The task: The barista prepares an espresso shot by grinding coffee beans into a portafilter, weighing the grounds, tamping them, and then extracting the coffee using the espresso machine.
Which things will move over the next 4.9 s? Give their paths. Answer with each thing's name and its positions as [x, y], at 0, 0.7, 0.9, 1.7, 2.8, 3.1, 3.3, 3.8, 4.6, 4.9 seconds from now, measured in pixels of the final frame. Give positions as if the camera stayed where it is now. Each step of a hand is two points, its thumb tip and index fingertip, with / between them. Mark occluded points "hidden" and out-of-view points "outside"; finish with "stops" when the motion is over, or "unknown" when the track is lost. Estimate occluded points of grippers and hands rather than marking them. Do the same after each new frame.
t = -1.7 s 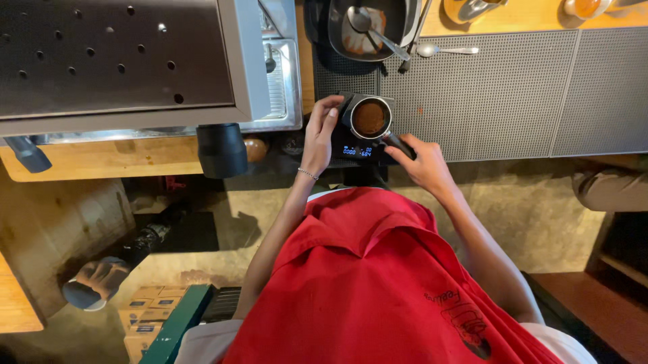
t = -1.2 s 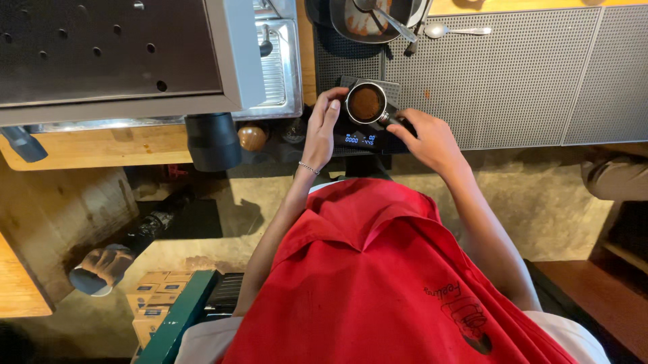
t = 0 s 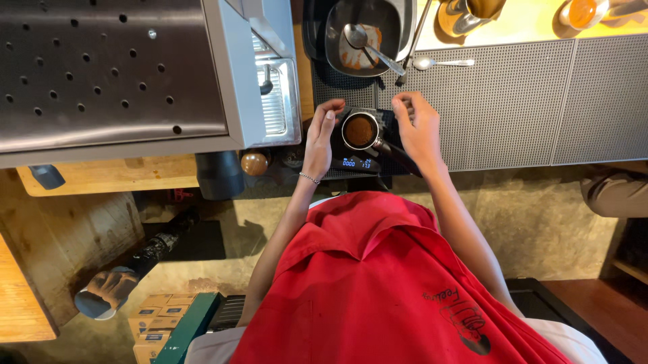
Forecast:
steel portafilter with black handle: [373, 141] [373, 141] [373, 141] [371, 136] outside stops
left hand: [330, 112]/[342, 102] [329, 91]/[342, 84] [328, 92]/[342, 85] [322, 83]/[339, 77] [333, 74]/[348, 69] [337, 70]/[351, 65] [338, 75]/[350, 70] [338, 83]/[350, 78] [332, 90]/[344, 86] [328, 96]/[340, 91]
right hand: [398, 99]/[396, 100] [395, 80]/[407, 80] [390, 113]/[401, 125] [382, 152]/[394, 156] [369, 12]/[359, 41] stops

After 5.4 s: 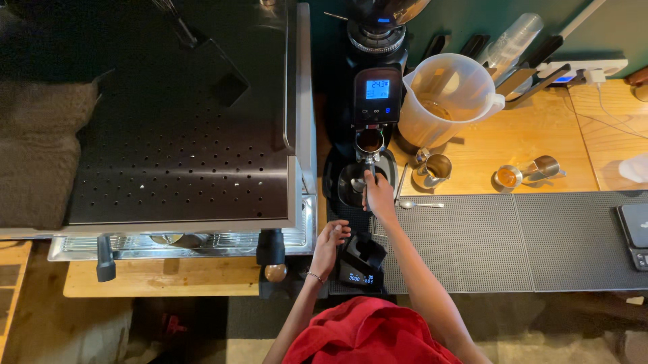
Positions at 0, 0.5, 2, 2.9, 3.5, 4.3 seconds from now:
steel portafilter with black handle: [370, 155] [371, 159] [373, 251] stops
right hand: [367, 172]/[362, 186] [367, 177]/[364, 191] [383, 255]/[389, 256] [386, 243]/[389, 246] [384, 209]/[394, 204] [374, 189]/[372, 184]

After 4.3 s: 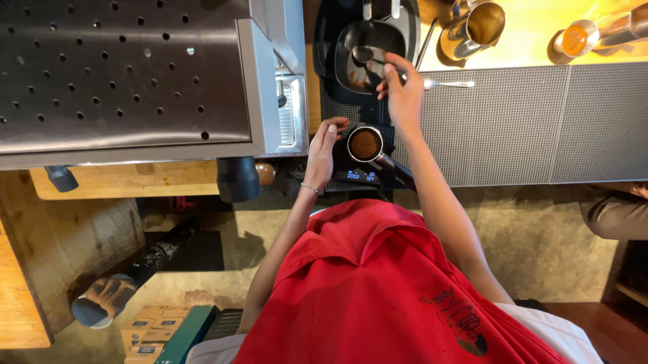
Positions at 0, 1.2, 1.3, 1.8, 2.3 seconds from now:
large steel spoon: [382, 63] [406, 117] [405, 131] [395, 148] [399, 149]
right hand: [387, 67]/[385, 58] [447, 117]/[430, 119] [448, 127]/[429, 132] [433, 142]/[417, 148] [443, 141]/[425, 145]

